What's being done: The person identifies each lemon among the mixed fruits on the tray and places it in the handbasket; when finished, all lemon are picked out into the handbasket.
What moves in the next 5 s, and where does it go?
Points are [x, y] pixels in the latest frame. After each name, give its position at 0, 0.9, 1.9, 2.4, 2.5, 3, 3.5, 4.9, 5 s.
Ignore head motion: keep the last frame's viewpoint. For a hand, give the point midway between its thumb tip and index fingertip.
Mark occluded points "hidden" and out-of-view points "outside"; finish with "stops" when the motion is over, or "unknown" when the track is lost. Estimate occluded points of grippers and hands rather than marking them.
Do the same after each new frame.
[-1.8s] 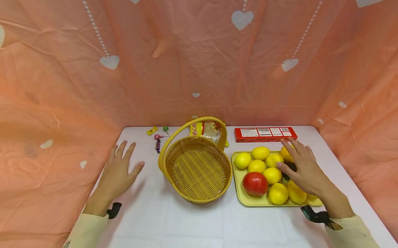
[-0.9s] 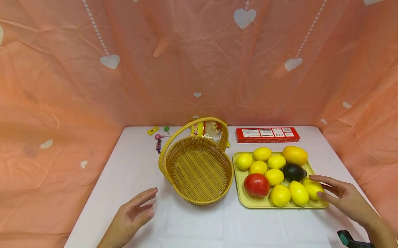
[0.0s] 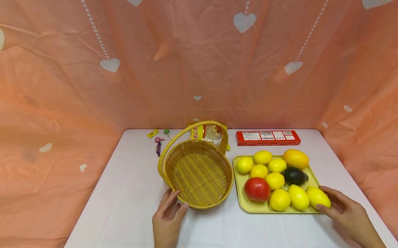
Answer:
yellow lemon: [318, 198] [248, 181] [190, 193] [192, 190] stops
yellow lemon: [298, 198] [298, 198] [298, 198] [298, 198] [298, 198] [298, 198] [298, 198] [232, 187] [225, 189]
right hand: [316, 197] [247, 180] [188, 190] [218, 181] [229, 180] [290, 186] [307, 198] [235, 185] [227, 187]

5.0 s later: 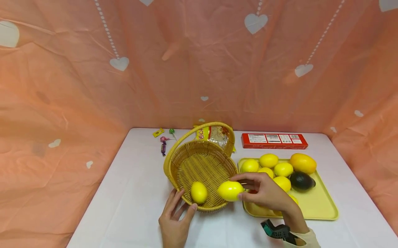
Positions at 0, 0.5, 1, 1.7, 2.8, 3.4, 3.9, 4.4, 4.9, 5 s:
yellow lemon: [231, 191] [201, 196] [191, 178] stops
yellow lemon: [292, 200] [292, 200] [292, 200] [292, 200] [275, 201] [260, 186] [223, 190] [203, 198] [202, 192] [202, 192]
right hand: [232, 189] [200, 196] [216, 185] [283, 192] [279, 199] [265, 186] [225, 188] [202, 196] [208, 189] [225, 185]

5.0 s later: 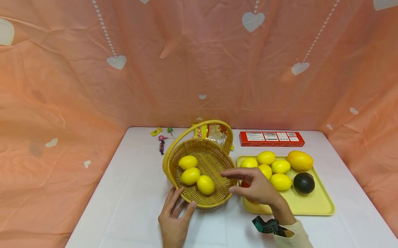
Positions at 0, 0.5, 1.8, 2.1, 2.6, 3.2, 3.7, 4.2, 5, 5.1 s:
yellow lemon: [280, 182] [280, 182] [285, 189] [275, 187] [237, 185] [208, 196] [204, 197] stops
right hand: [224, 182] [277, 181] [281, 186] [274, 183] [234, 183] [203, 196] [214, 183] [269, 167] [277, 168] [278, 170]

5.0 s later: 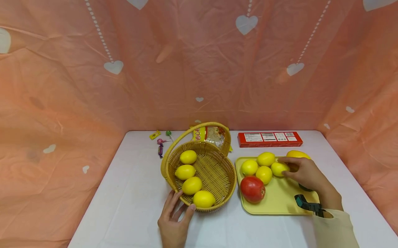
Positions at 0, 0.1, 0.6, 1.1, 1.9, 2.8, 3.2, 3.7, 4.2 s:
yellow lemon: [280, 168] [280, 170] [283, 173] [259, 177] [217, 193] [207, 198] stops
right hand: [276, 168] [277, 170] [279, 173] [257, 175] [212, 192] [199, 197] [227, 178] [259, 167] [264, 174]

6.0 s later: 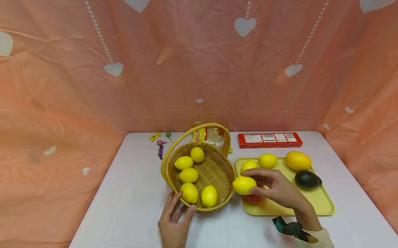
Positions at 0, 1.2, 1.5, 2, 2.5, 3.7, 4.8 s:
yellow lemon: [244, 185] [203, 199] [209, 199] stops
yellow lemon: [267, 161] [267, 161] [267, 161] [267, 161] [267, 161] [236, 169] [217, 176]
right hand: [243, 182] [199, 200] [204, 192] [252, 160] [268, 152] [233, 168] [251, 160]

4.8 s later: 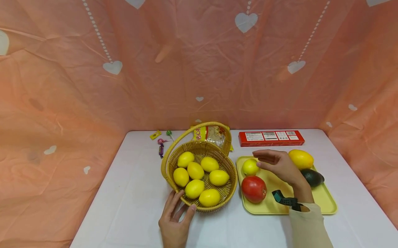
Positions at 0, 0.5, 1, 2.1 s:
yellow lemon: [251, 167] [250, 167] [252, 164] [220, 184]
right hand: [252, 159] [251, 165] [251, 162] [215, 184]

